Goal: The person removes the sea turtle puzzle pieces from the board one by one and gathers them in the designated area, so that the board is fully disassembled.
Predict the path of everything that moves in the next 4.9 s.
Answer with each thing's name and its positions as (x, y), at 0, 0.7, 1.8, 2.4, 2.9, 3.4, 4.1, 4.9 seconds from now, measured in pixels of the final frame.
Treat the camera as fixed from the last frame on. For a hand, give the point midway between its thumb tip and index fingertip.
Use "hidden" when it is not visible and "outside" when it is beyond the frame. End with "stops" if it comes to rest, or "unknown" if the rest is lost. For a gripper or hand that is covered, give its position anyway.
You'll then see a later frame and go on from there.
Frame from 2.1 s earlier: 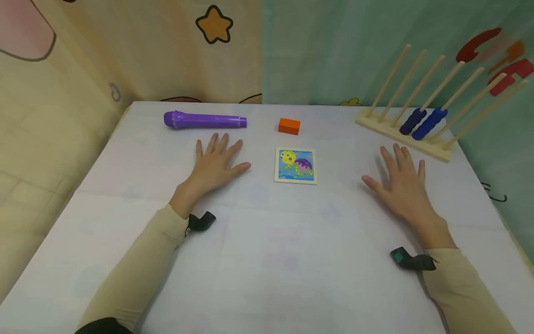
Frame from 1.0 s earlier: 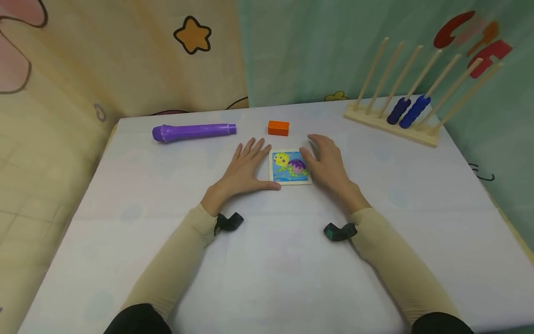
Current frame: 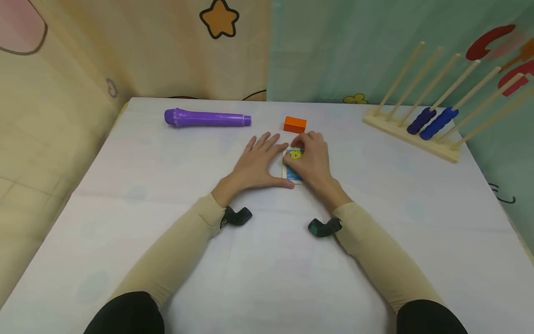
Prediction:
puzzle corner piece with yellow turtle face: (295, 154) (295, 154) (294, 149) (322, 141) (336, 145) stops
right hand: (289, 149) (288, 151) (287, 146) (317, 137) (332, 139) (338, 133) (299, 152) (294, 153)

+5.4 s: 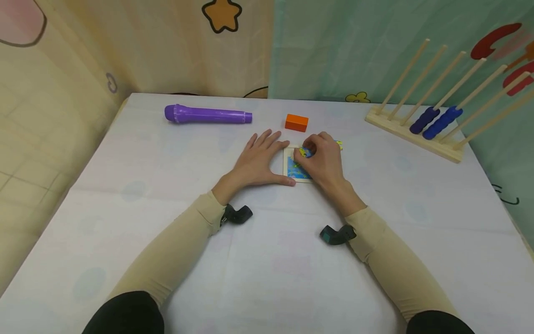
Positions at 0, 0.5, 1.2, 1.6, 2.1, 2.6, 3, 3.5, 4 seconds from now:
blue and yellow puzzle edge piece: (305, 152) (307, 153) (310, 150) (314, 145) (351, 143) (355, 145) stops
right hand: (299, 149) (299, 150) (302, 148) (308, 143) (346, 137) (356, 138) (357, 145) (357, 145) (359, 140)

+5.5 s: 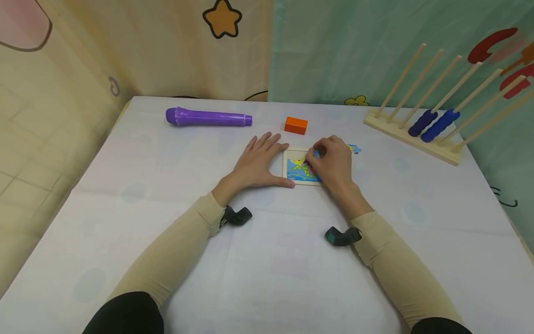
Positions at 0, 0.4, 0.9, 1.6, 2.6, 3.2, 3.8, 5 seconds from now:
light blue puzzle corner piece: (316, 154) (318, 155) (320, 153) (322, 155) (329, 159) (365, 144) (368, 149) (369, 150)
right hand: (311, 150) (311, 150) (312, 150) (311, 153) (319, 160) (367, 138) (374, 141) (294, 155)

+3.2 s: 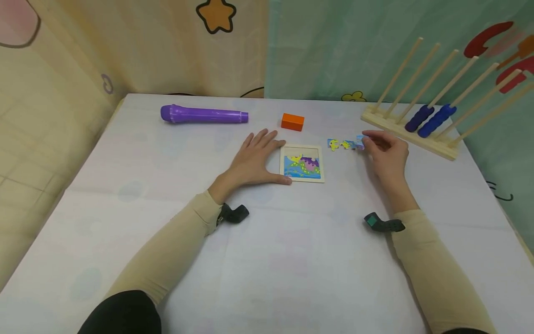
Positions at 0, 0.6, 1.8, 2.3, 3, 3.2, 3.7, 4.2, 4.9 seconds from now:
blue puzzle piece with turtle flipper: (290, 162) (290, 162) (290, 162) (292, 161) (292, 159) (294, 158) (304, 156) (333, 155) (336, 159)
right hand: (363, 134) (371, 137) (291, 152) (283, 157) (284, 155) (286, 154) (303, 148) (335, 150) (336, 155)

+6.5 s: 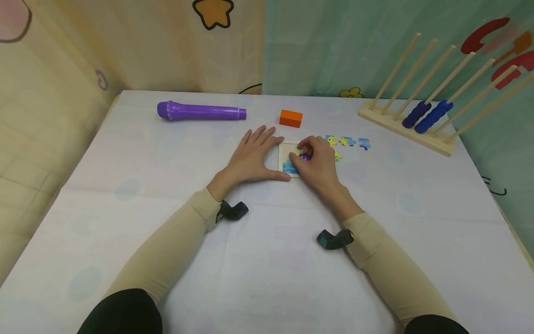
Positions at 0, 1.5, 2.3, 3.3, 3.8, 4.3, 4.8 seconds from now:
yellow and purple puzzle center piece: (302, 157) (302, 157) (303, 155) (325, 153) (351, 156) stops
right hand: (294, 151) (297, 151) (297, 152) (325, 143) (354, 145) (352, 153) (329, 154)

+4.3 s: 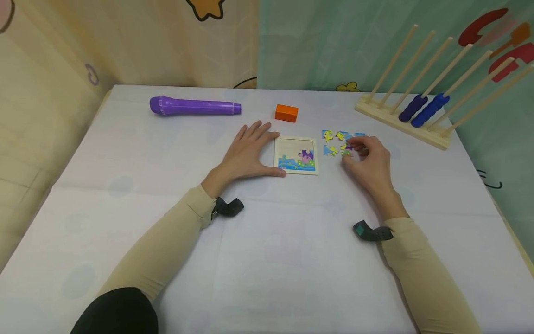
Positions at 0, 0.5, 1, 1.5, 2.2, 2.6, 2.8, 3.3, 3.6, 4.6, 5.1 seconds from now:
puzzle edge piece with purple shell: (307, 155) (307, 155) (308, 155) (309, 155) (309, 153) (322, 146) (343, 141) (365, 150) stops
right hand: (348, 148) (325, 149) (299, 151) (299, 151) (301, 149) (315, 141) (336, 136) (364, 142) (363, 142) (297, 147) (283, 154)

